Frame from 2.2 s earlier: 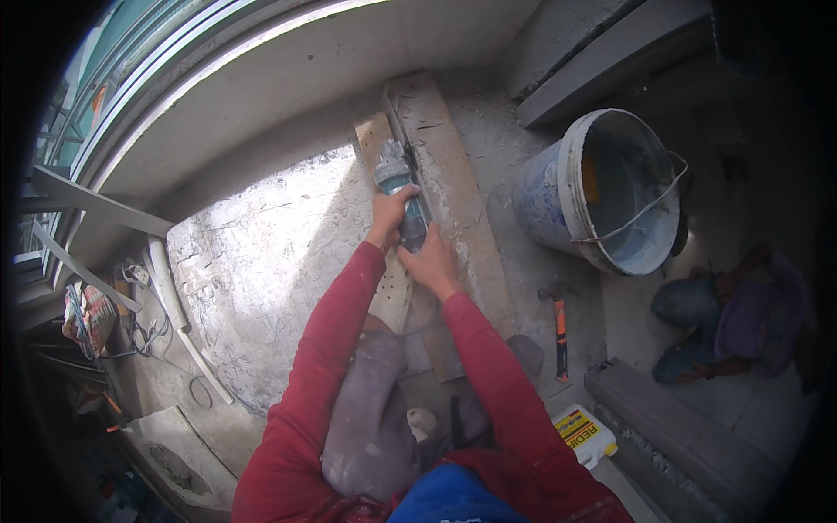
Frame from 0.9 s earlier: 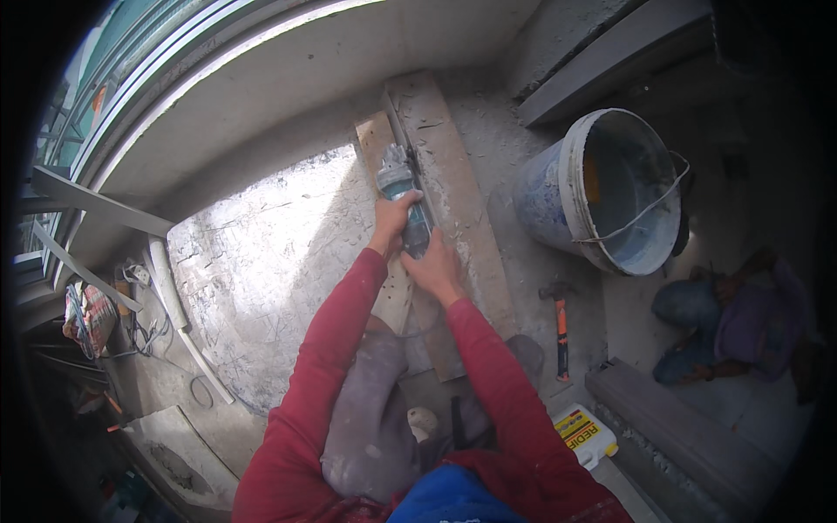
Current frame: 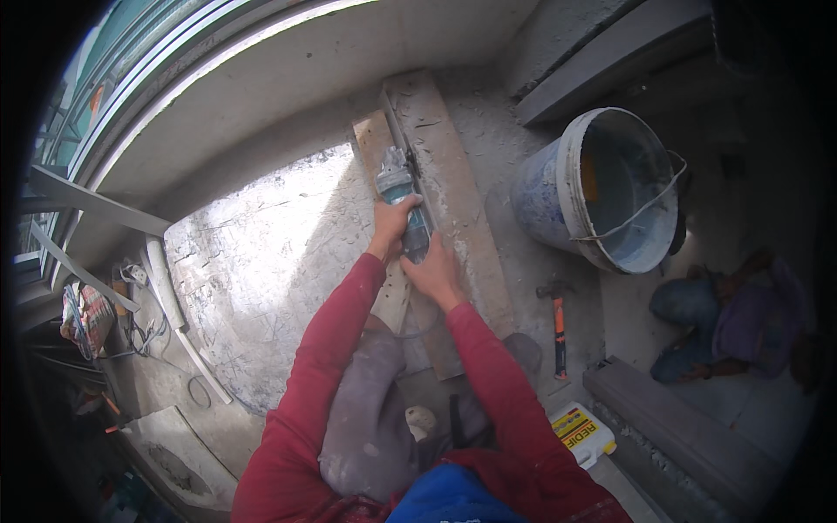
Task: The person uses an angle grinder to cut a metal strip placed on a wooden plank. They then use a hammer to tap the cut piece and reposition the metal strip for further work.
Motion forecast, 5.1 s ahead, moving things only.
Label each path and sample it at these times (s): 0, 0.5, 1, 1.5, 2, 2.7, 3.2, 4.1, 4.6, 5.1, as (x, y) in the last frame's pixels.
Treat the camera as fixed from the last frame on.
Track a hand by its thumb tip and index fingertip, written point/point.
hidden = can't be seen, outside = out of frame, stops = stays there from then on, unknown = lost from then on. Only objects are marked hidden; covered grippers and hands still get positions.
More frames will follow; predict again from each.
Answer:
teal angle grinder: (405, 205) (405, 202) (406, 204) (406, 209) (404, 205) (409, 212) (407, 208) (409, 216) (414, 205) (361, 227)
long grey metal strip: (415, 163) (415, 163) (415, 163) (415, 163) (415, 163) (415, 163) (415, 163) (415, 163) (415, 163) (416, 182)
left hand: (419, 198)/(412, 196) (418, 195)/(412, 195) (419, 198)/(412, 196) (420, 204)/(414, 203) (418, 199)/(412, 198) (421, 207)/(416, 206) (420, 203)/(416, 204) (422, 212)/(416, 211) (425, 202)/(420, 196) (365, 215)/(368, 214)
right hand: (406, 259)/(432, 242) (405, 256)/(431, 240) (406, 259)/(432, 242) (408, 264)/(434, 244) (405, 259)/(431, 241) (409, 266)/(434, 249) (408, 263)/(433, 246) (409, 270)/(435, 251) (410, 262)/(451, 226) (436, 264)/(447, 259)

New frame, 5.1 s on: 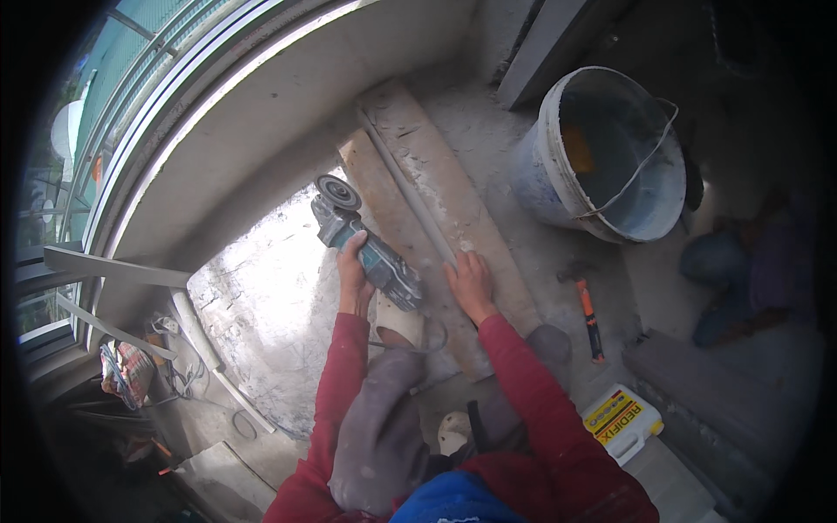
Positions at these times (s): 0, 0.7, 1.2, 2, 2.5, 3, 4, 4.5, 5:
teal angle grinder: (364, 246) (367, 247) (373, 246) (369, 250) (362, 253) (354, 258) (374, 292) (380, 291) (390, 288)
long grey metal strip: (409, 191) (402, 181) (406, 182) (409, 198) (434, 217) stops
left hand: (364, 234)/(368, 232) (364, 237)/(372, 236) (368, 235)/(375, 234) (361, 233)/(372, 233) (354, 233)/(366, 229) (343, 235)/(351, 231) (365, 274)/(374, 267) (368, 274)/(382, 269) (380, 271)/(390, 267)
right hand: (447, 267)/(457, 260) (437, 248)/(443, 244) (441, 248)/(450, 236) (439, 290)/(449, 284) (496, 276)/(511, 257) (481, 264)/(494, 245) (459, 352)/(477, 313) (464, 348)/(479, 310) (473, 318)/(484, 298)

